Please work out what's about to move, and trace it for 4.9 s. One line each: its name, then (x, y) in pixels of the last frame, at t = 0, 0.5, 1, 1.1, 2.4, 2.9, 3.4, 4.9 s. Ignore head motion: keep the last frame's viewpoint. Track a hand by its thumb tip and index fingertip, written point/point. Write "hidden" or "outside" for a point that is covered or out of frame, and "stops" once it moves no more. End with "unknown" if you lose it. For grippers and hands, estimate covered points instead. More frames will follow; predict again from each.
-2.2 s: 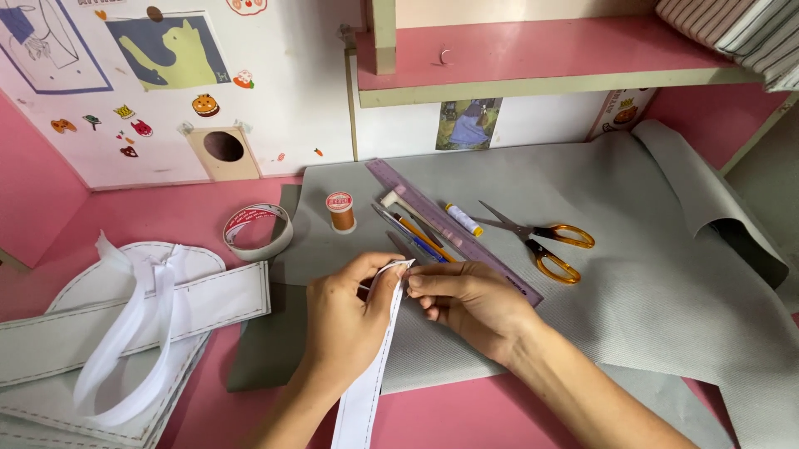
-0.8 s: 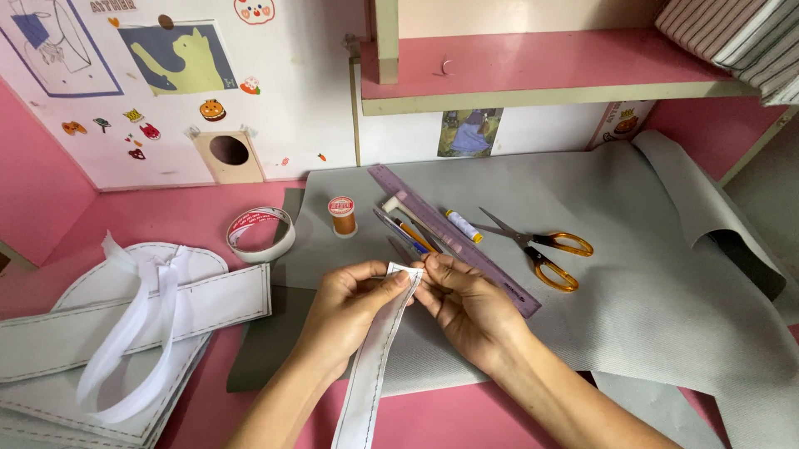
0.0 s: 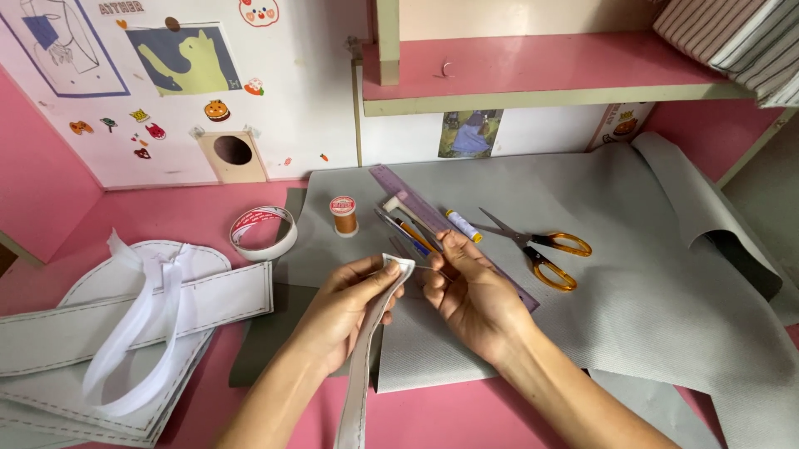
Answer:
white and gray fabric strip with dashed edges: (360, 368) (396, 375) (367, 369) (364, 370) (362, 380) (363, 381) (367, 381) (374, 381)
sewing needle with thread: (439, 238) (443, 235) (448, 232) (435, 238) (433, 243) (410, 263) stops
left hand: (400, 266)/(406, 271) (426, 286)/(420, 261) (397, 269)/(402, 262) (400, 265)/(402, 265) (387, 263)/(390, 250) (390, 263)/(396, 251) (393, 264)/(396, 252) (393, 269)/(396, 261)
right hand: (447, 241)/(443, 242) (451, 237)/(437, 229) (446, 244)/(441, 248) (432, 254)/(429, 258) (429, 252)/(424, 252) (418, 278)/(412, 270) (415, 280)/(408, 273) (415, 276)/(400, 273)

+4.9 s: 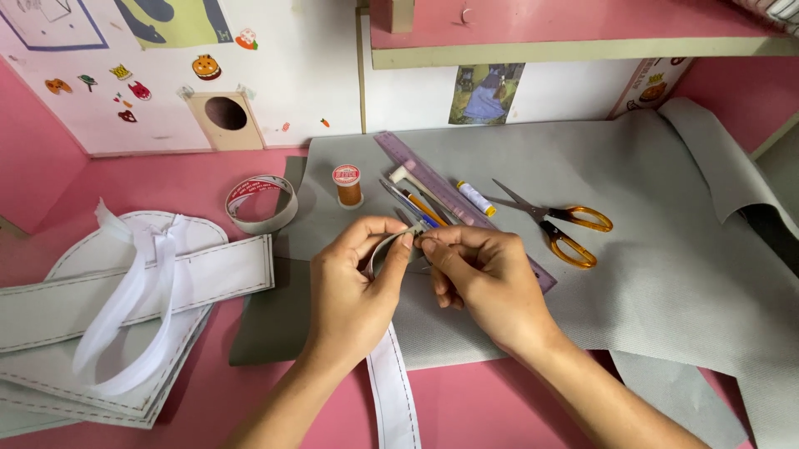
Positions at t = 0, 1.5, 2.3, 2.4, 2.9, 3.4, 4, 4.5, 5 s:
white and gray fabric strip with dashed edges: (386, 362) (341, 384) (363, 342) (359, 342) (361, 357) (379, 358) (367, 351) stops
sewing needle with thread: (419, 237) (426, 239) hidden hidden hidden hidden (441, 232) (438, 221) (419, 241)
left hand: (406, 242)/(409, 233) (395, 240)/(413, 238) (421, 254)/(412, 208) (426, 256)/(423, 234) (422, 257)/(415, 261) (412, 252)/(409, 256) (390, 238)/(389, 238) (392, 231)/(394, 233) (390, 229)/(391, 228)
right hand: (429, 249)/(412, 246) (430, 244)/(424, 250) (431, 246)/(422, 231) (426, 247)/(415, 240) (423, 261)/(422, 263) (420, 262)/(421, 266) (455, 227)/(450, 225) (431, 238)/(433, 217) (429, 246)/(430, 233)

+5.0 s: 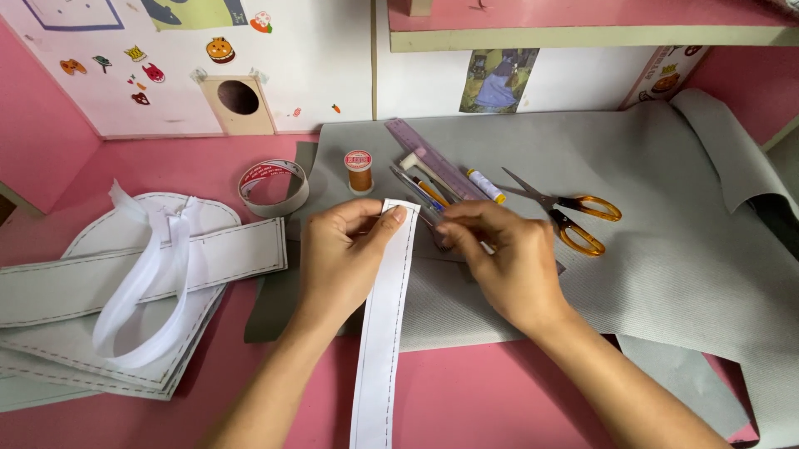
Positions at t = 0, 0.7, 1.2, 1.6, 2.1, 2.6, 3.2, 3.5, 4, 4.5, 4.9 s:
white and gray fabric strip with dashed edges: (382, 323) (386, 323) (387, 324) (387, 324) (395, 325) (397, 338) (403, 341) (403, 338) (401, 337) (394, 335) (386, 333)
sewing needle with thread: (432, 222) (430, 221) (428, 223) (430, 220) (432, 222) (444, 221) (457, 221) (453, 222) (447, 235) (439, 238) (439, 241)
left hand: (403, 211)/(404, 210) (408, 212)/(408, 213) (408, 215)/(411, 215) (407, 213)/(410, 215) (405, 217)/(414, 216) (425, 247)/(425, 244) (420, 251)/(424, 249) (421, 248)/(423, 246) (417, 247)/(420, 245) (412, 238)/(412, 236) (404, 236)/(404, 231)
right hand: (442, 227)/(443, 214) (446, 228)/(434, 219) (447, 230)/(433, 221) (449, 231)/(434, 219) (443, 234)/(439, 222) (434, 238)/(434, 231) (469, 199)/(461, 213) (459, 209)/(452, 224) (452, 228)/(444, 235) (443, 249)/(433, 223) (448, 256)/(437, 227)

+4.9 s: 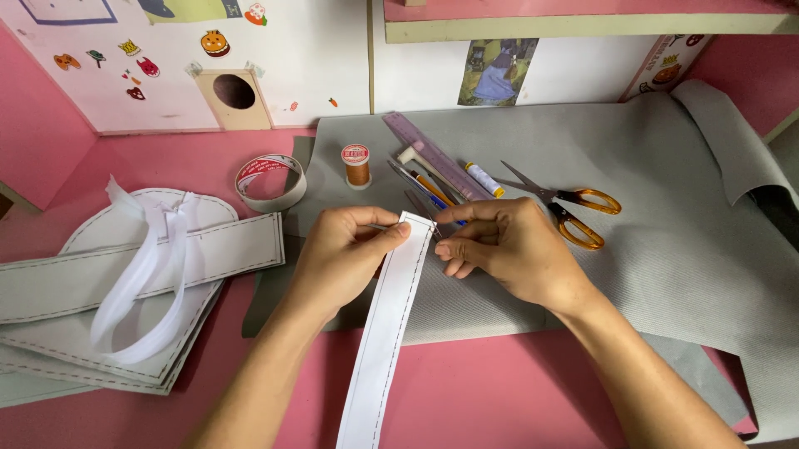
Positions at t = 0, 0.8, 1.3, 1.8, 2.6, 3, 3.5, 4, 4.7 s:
white and gray fabric strip with dashed edges: (385, 327) (373, 323) (365, 322) (387, 337) (387, 324) (385, 321) (387, 334) (361, 318) (360, 320)
sewing needle with thread: (437, 234) (434, 235) (435, 224) (454, 195) (416, 234) (416, 231) (466, 203) (444, 215) (422, 221)
left hand: (402, 230)/(402, 225) (395, 224)/(399, 219) (390, 215)/(395, 216) (449, 254)/(449, 270) (401, 217)/(408, 227) (413, 212)/(424, 229) (430, 232)/(435, 256) (386, 213)/(393, 222) (388, 209)/(396, 222)
right hand: (446, 249)/(435, 221) (450, 254)/(443, 254) (453, 243)/(438, 243) (469, 210)/(453, 214) (430, 232)/(418, 244) (430, 235)/(419, 244) (480, 201)/(463, 209) (436, 224)/(445, 193) (436, 229)/(429, 223)

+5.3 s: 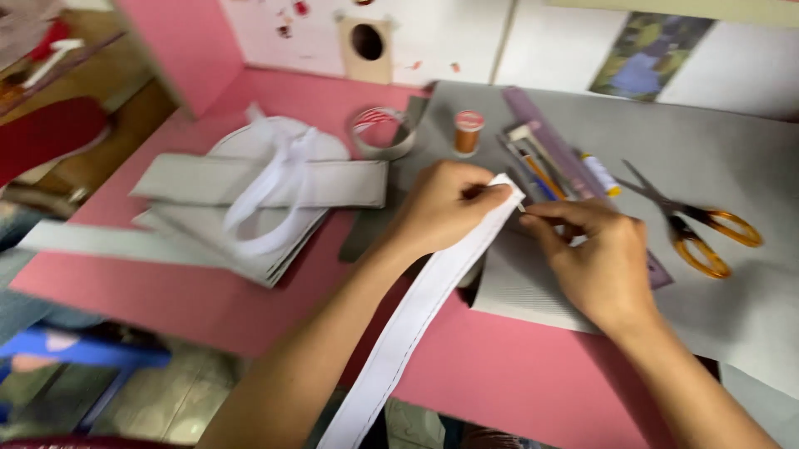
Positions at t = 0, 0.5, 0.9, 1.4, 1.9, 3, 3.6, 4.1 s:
white and gray fabric strip with dashed edges: (421, 303) (418, 333) (416, 332) (435, 303) (437, 285) (484, 273) stops
sewing needle with thread: (522, 208) (514, 212) (532, 208) (553, 202) (548, 207) (581, 183) (570, 190) (568, 195)
left hand: (502, 194)/(495, 203) (511, 213)/(461, 229) (530, 249)/(481, 253) (536, 228)/(517, 243) (524, 224)/(510, 239) (556, 191)/(543, 213) (547, 198)/(536, 221) (567, 197)/(552, 216)
right hand: (532, 219)/(530, 206) (517, 218)/(529, 199) (515, 222)/(516, 230) (563, 185)/(555, 198) (549, 191)/(545, 201) (600, 174)/(589, 177) (583, 181)/(576, 178) (574, 184)/(572, 182)

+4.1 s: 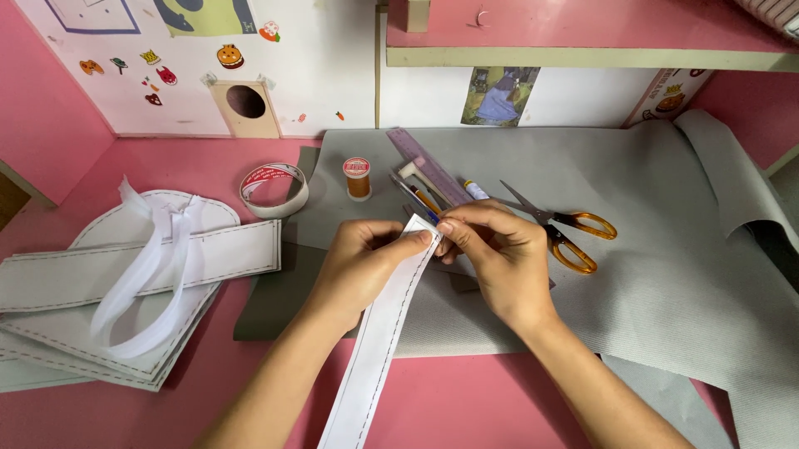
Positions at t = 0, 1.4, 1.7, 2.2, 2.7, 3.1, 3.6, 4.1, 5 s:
white and gray fabric strip with dashed edges: (380, 327) (386, 345) (385, 344) (387, 344) (387, 341) (391, 336) (386, 337) (376, 340) (383, 341)
sewing needle with thread: (438, 231) (448, 255) (449, 253) (447, 254) (431, 243) (437, 230) (435, 233) (439, 238) (442, 242)
left hand: (437, 233)/(429, 253) (434, 262)/(430, 270) (454, 260)/(450, 266) (453, 253)/(451, 264) (436, 245)/(437, 248) (430, 226)/(435, 238) (427, 225)/(429, 236) (422, 234)/(419, 253) (433, 238)/(429, 211)
right hand: (441, 220)/(439, 219) (439, 240)/(438, 229) (441, 237)/(440, 231) (440, 237)/(437, 229) (430, 260)/(427, 234) (447, 236)/(442, 228) (443, 238)/(443, 208) (437, 248)/(441, 230) (445, 248)/(462, 231)

